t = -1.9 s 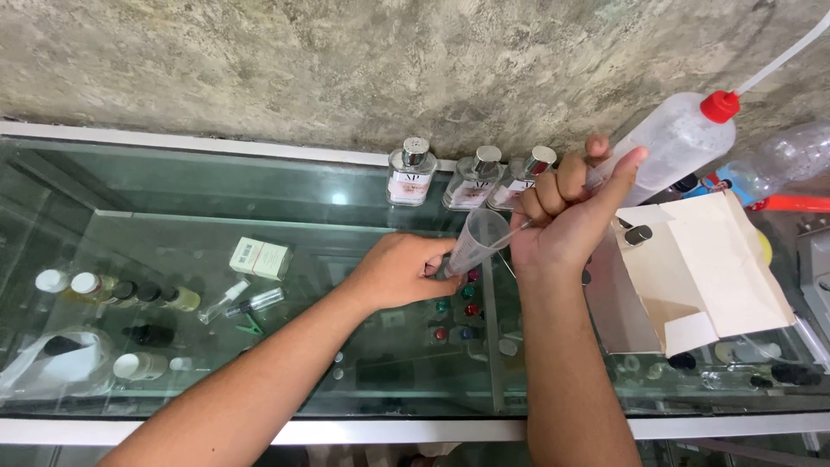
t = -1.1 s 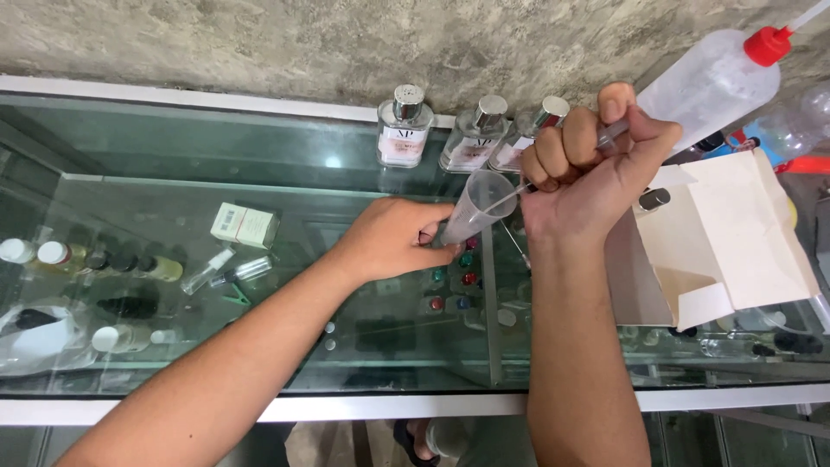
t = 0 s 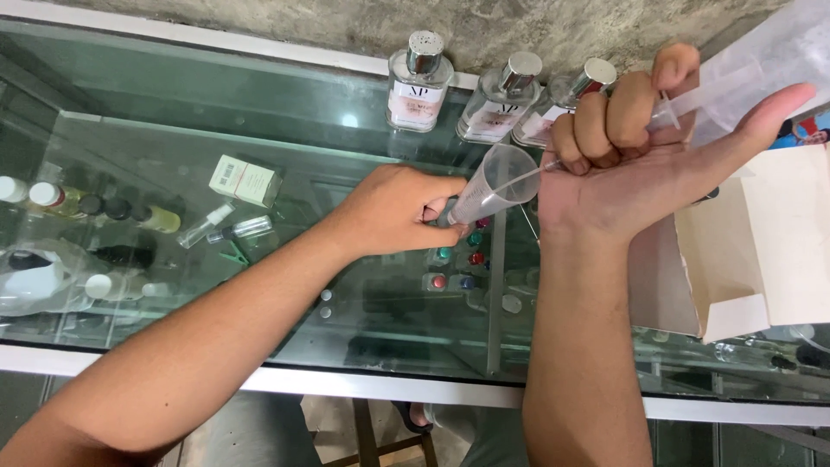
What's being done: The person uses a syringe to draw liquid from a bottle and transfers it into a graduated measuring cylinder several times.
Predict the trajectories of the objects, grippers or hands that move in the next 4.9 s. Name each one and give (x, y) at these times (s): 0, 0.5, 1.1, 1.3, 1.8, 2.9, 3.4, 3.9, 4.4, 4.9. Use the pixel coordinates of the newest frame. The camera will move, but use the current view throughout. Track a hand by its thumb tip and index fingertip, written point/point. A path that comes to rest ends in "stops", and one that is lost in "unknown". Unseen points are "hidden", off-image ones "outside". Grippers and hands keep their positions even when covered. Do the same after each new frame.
clear plastic syringe with long needle: (629, 127) (627, 131) (651, 105) (654, 116) (631, 133) (659, 126) (631, 143) (628, 118) (632, 121) (628, 135)
left hand: (459, 229)/(458, 219) (461, 231)/(429, 217) (461, 233)/(438, 220) (460, 234)/(433, 221) (462, 234)/(436, 222) (461, 231)/(445, 222) (461, 236)/(445, 217) (467, 241)/(429, 225) stops
right hand: (774, 133)/(646, 100) (719, 83)/(670, 114) (752, 59)/(688, 59) (780, 71)/(714, 40) (812, 96)/(657, 105) (788, 83)/(718, 55) (790, 97)/(662, 125) (723, 76)/(672, 75) (760, 69)/(695, 22) (775, 78)/(667, 97)

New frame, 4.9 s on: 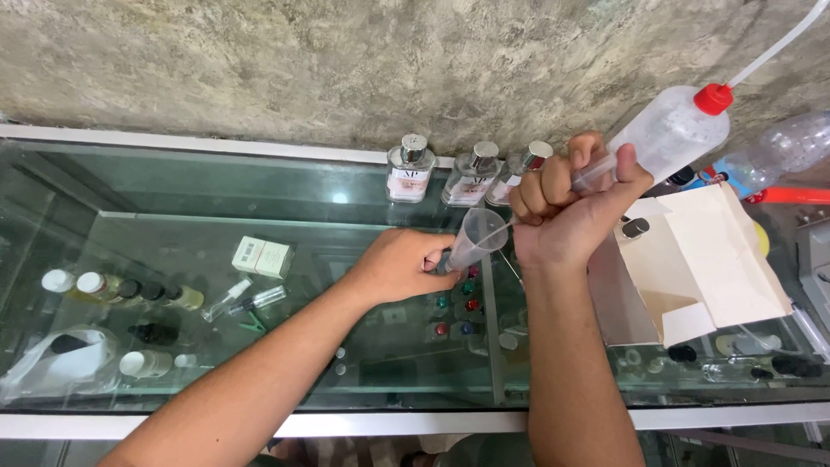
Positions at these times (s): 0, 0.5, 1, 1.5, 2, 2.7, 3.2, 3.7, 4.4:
clear plastic syringe with long needle: (560, 191) (547, 177) (557, 175) (572, 184) (581, 186) (662, 350) (545, 420) (560, 365) (525, 376)
left hand: (465, 278)/(429, 269) (459, 274)/(455, 268) (457, 273)/(456, 263) (455, 271)/(449, 264) (456, 278)/(433, 267) (424, 294)/(421, 271) (556, 338)/(568, 370) (567, 303)/(577, 374) (547, 316)/(554, 362)
right hand: (635, 150)/(579, 165) (587, 155)/(565, 151) (608, 157)/(574, 123) (655, 166)/(581, 166) (647, 176)/(618, 157) (659, 413)/(651, 413) outside (544, 433)/(549, 425) (518, 432)/(513, 431)

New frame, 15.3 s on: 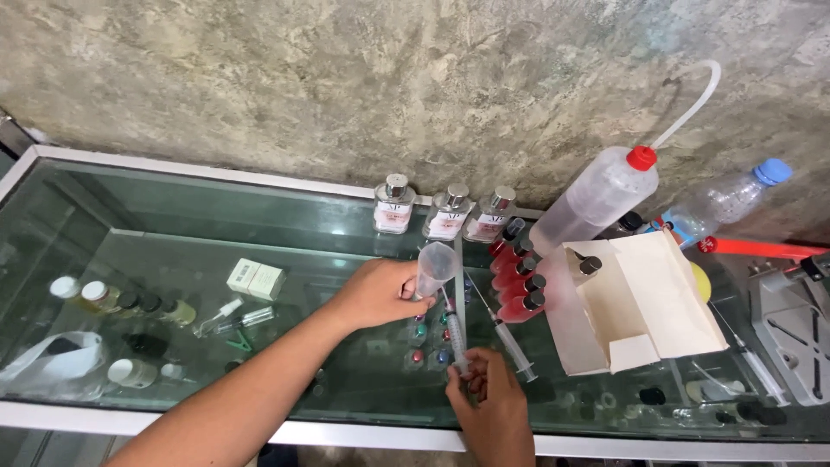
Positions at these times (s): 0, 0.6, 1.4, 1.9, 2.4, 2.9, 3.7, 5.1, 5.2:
clear plastic syringe with long needle: (456, 340) (455, 341) (459, 339) (581, 329) (486, 200) (487, 217) (506, 230) (496, 226) (499, 229)
left hand: (430, 301)/(407, 295) (427, 298)/(413, 289) (422, 301)/(403, 298) (428, 300)/(413, 285) (422, 309)/(407, 298) (432, 313)/(422, 307) (431, 312)/(420, 307) (434, 312)/(417, 308) (433, 314)/(425, 310)
right hand: (451, 376)/(464, 357) (450, 375)/(464, 359) (455, 375)/(469, 349) (576, 321)/(571, 339) (514, 177)/(480, 163) (505, 192)/(506, 229) (546, 197)/(524, 215) (567, 206)/(507, 201) (567, 200)/(509, 214)

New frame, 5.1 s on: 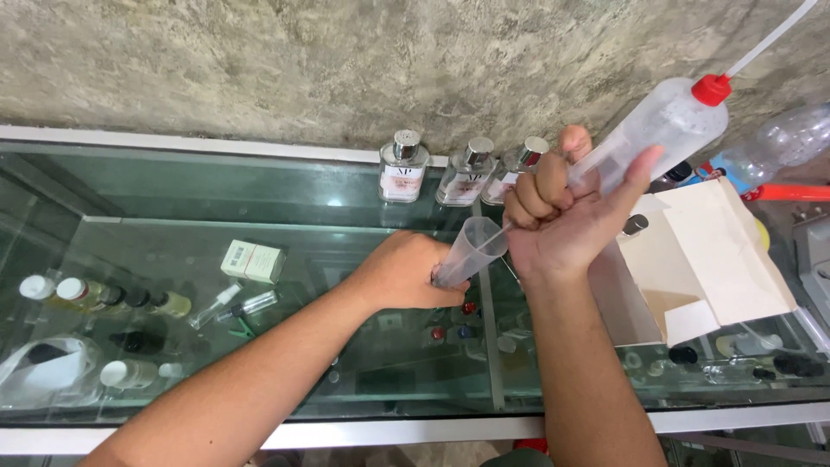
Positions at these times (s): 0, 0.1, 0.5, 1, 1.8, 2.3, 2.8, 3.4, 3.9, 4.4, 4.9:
right hand: (653, 159)/(566, 157) (650, 151)/(566, 174) (593, 157)/(575, 170) (580, 140)/(557, 138) (659, 157)/(565, 161) (594, 155)/(575, 159) (575, 138)/(551, 137) (625, 144)/(565, 145) (634, 149)/(567, 178) (595, 158)/(564, 157) (598, 140)/(568, 131)

